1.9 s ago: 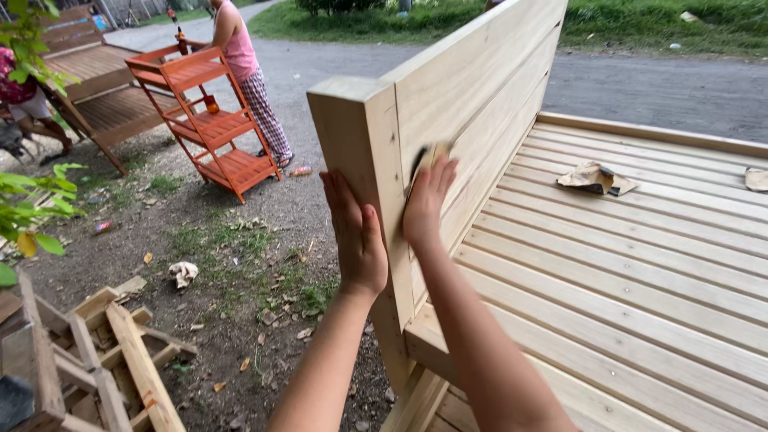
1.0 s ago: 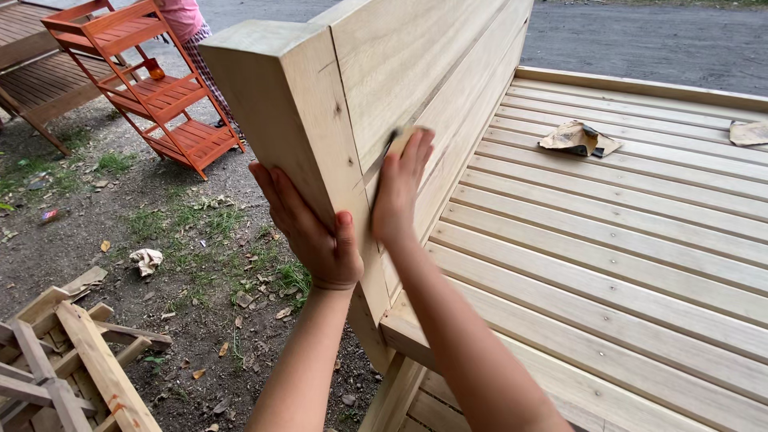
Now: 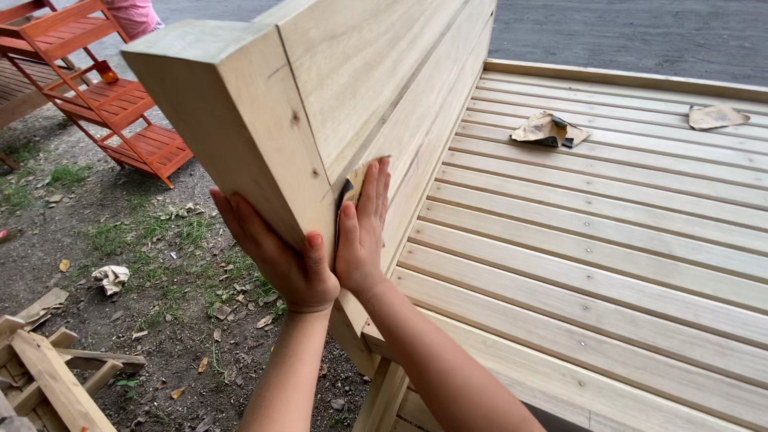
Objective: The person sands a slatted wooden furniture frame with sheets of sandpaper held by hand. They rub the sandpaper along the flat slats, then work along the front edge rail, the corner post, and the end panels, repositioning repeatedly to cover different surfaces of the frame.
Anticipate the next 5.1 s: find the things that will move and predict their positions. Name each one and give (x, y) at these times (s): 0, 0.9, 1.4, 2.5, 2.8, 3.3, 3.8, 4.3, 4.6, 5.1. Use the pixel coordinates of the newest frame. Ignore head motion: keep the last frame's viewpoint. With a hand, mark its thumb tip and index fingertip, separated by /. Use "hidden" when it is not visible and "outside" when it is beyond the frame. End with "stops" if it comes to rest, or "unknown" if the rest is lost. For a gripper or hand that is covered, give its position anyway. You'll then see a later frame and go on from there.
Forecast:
tan-backed folded sandpaper sheet: (360, 187) (373, 203) (381, 213) (384, 213) (387, 197) (366, 234) (360, 259) (358, 265) (380, 219) (365, 239)
left hand: (312, 239)/(234, 196) (316, 240)/(241, 198) (323, 240)/(245, 199) (306, 239)/(230, 203) (286, 243)/(208, 213) (322, 239)/(325, 209) (320, 246)/(307, 209) (329, 253)/(307, 211) (320, 246)/(313, 208) (323, 228)/(317, 190)
right hand: (349, 207)/(377, 168) (365, 215)/(385, 183) (376, 218)/(396, 194) (368, 224)/(389, 202) (387, 195)/(379, 187) (396, 218)/(374, 198) (346, 242)/(367, 212) (337, 265)/(359, 230) (381, 195)/(395, 178) (359, 211)/(379, 188)

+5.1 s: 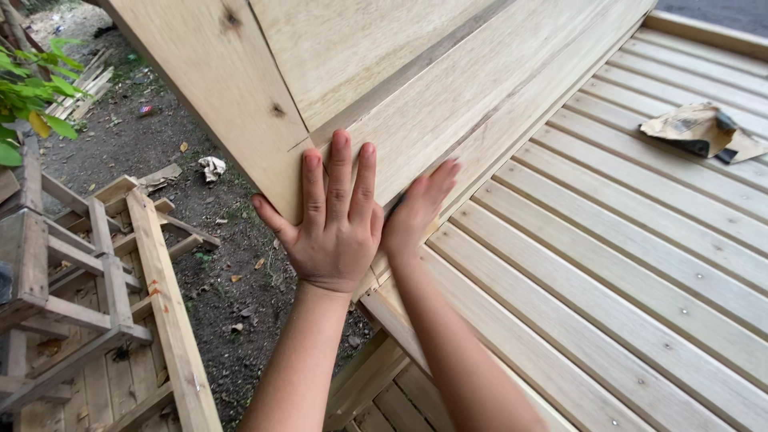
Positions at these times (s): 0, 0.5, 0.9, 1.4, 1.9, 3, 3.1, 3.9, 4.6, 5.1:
tan-backed folded sandpaper sheet: (419, 209) (406, 203) (412, 195) (421, 181) (397, 188) (424, 162) (441, 143) (405, 188) (415, 171) (390, 185)
left hand: (366, 186)/(368, 141) (357, 190)/(330, 178) (346, 186)/(239, 177) (332, 177)/(223, 170) (320, 178)/(220, 181) (322, 178)/(220, 166) (321, 178)/(219, 167) (324, 178)/(224, 165) (348, 161)/(252, 142) (335, 182)/(270, 155)
right hand: (420, 176)/(454, 154) (405, 180)/(438, 152) (408, 165)/(444, 135) (410, 154)/(444, 136) (383, 174)/(421, 150) (404, 138)/(441, 118) (436, 119)/(463, 113) (391, 175)/(427, 143) (407, 148)/(440, 135) (390, 184)/(418, 158)

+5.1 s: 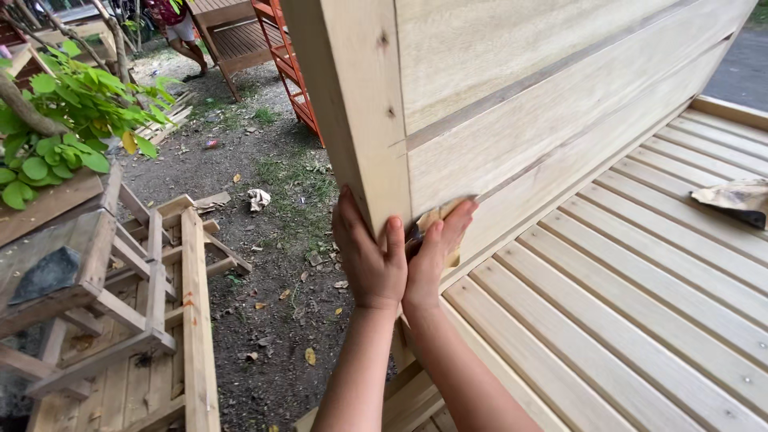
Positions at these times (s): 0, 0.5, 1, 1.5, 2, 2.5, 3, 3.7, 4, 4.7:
tan-backed folded sandpaper sheet: (439, 230) (437, 204) (437, 183) (420, 151) (434, 189) (455, 205) (473, 128) (496, 239) (584, 155) (552, 183)
left hand: (396, 217)/(342, 186) (376, 182)/(339, 136) (374, 179)/(345, 136) (334, 158)/(362, 136) (363, 139)/(398, 128) (387, 107)/(442, 104) (389, 79)/(473, 81) (430, 66)/(520, 75) (395, 76)/(433, 1) (499, 203)/(543, 74)
right hand: (440, 228)/(468, 208) (420, 209)/(451, 172) (414, 197)/(455, 157) (391, 188)/(432, 147) (410, 171)/(461, 132) (420, 187)/(483, 152) (423, 135)/(458, 77) (435, 185)/(462, 129) (488, 145)/(517, 84) (526, 147)/(572, 74)

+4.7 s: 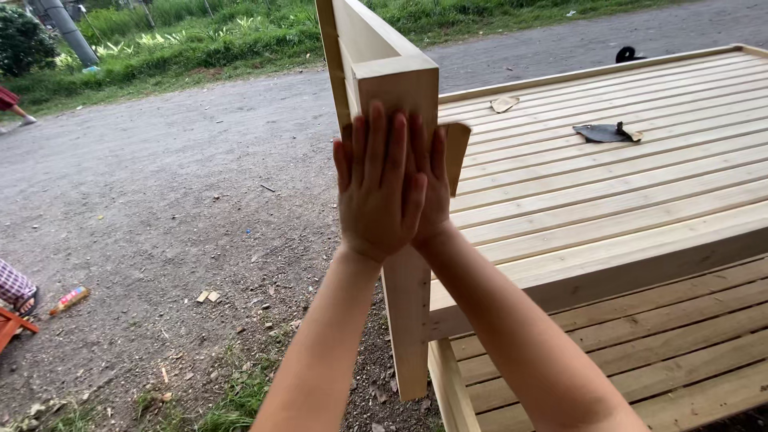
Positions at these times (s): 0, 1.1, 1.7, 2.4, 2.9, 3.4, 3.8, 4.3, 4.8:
tan-backed folded sandpaper sheet: (414, 154) (417, 126) (426, 225) (427, 170) (417, 194) (429, 231) (444, 227) (455, 164) (453, 112)
left hand: (416, 169)/(395, 112) (319, 153)/(288, 113) (335, 170)/(312, 129) (330, 166)/(307, 127) (325, 168)/(300, 128) (331, 166)/(312, 124) (348, 183)/(337, 144) (349, 178)/(337, 139) (350, 168)/(336, 130)
right hand: (367, 158)/(377, 113) (369, 139)/(386, 86) (379, 220)/(392, 182) (374, 173)/(381, 132) (366, 189)/(364, 149) (386, 221)/(385, 185) (409, 213)/(439, 183) (418, 165)/(454, 128) (408, 115)/(443, 72)

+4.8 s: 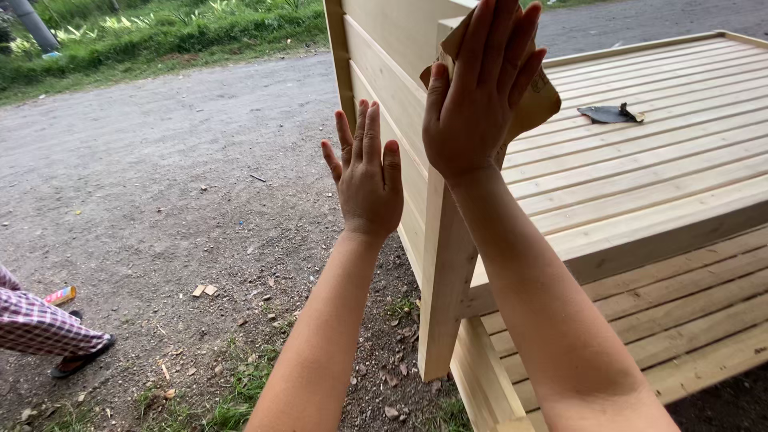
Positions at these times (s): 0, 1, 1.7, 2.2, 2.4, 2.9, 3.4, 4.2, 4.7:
tan-backed folded sandpaper sheet: (494, 84) (458, 197) (456, 185) (442, 282) (454, 206) (446, 218) (437, 254) (460, 174) (497, 129)
left hand: (389, 143)/(371, 106) (362, 134)/(338, 95) (365, 178)/(342, 145) (364, 209)/(343, 179) (368, 211)/(346, 181) (388, 220)/(371, 190) (370, 227)/(349, 197) (366, 188)/(344, 158) (381, 150)/(365, 115)
right hand: (447, 88)/(487, 43) (408, 195)/(408, 160) (412, 188)/(413, 153) (406, 294)/(394, 270) (409, 215)/(411, 188) (400, 234)/(392, 210) (398, 260)/(390, 236) (413, 194)/(416, 155) (443, 150)/(450, 111)

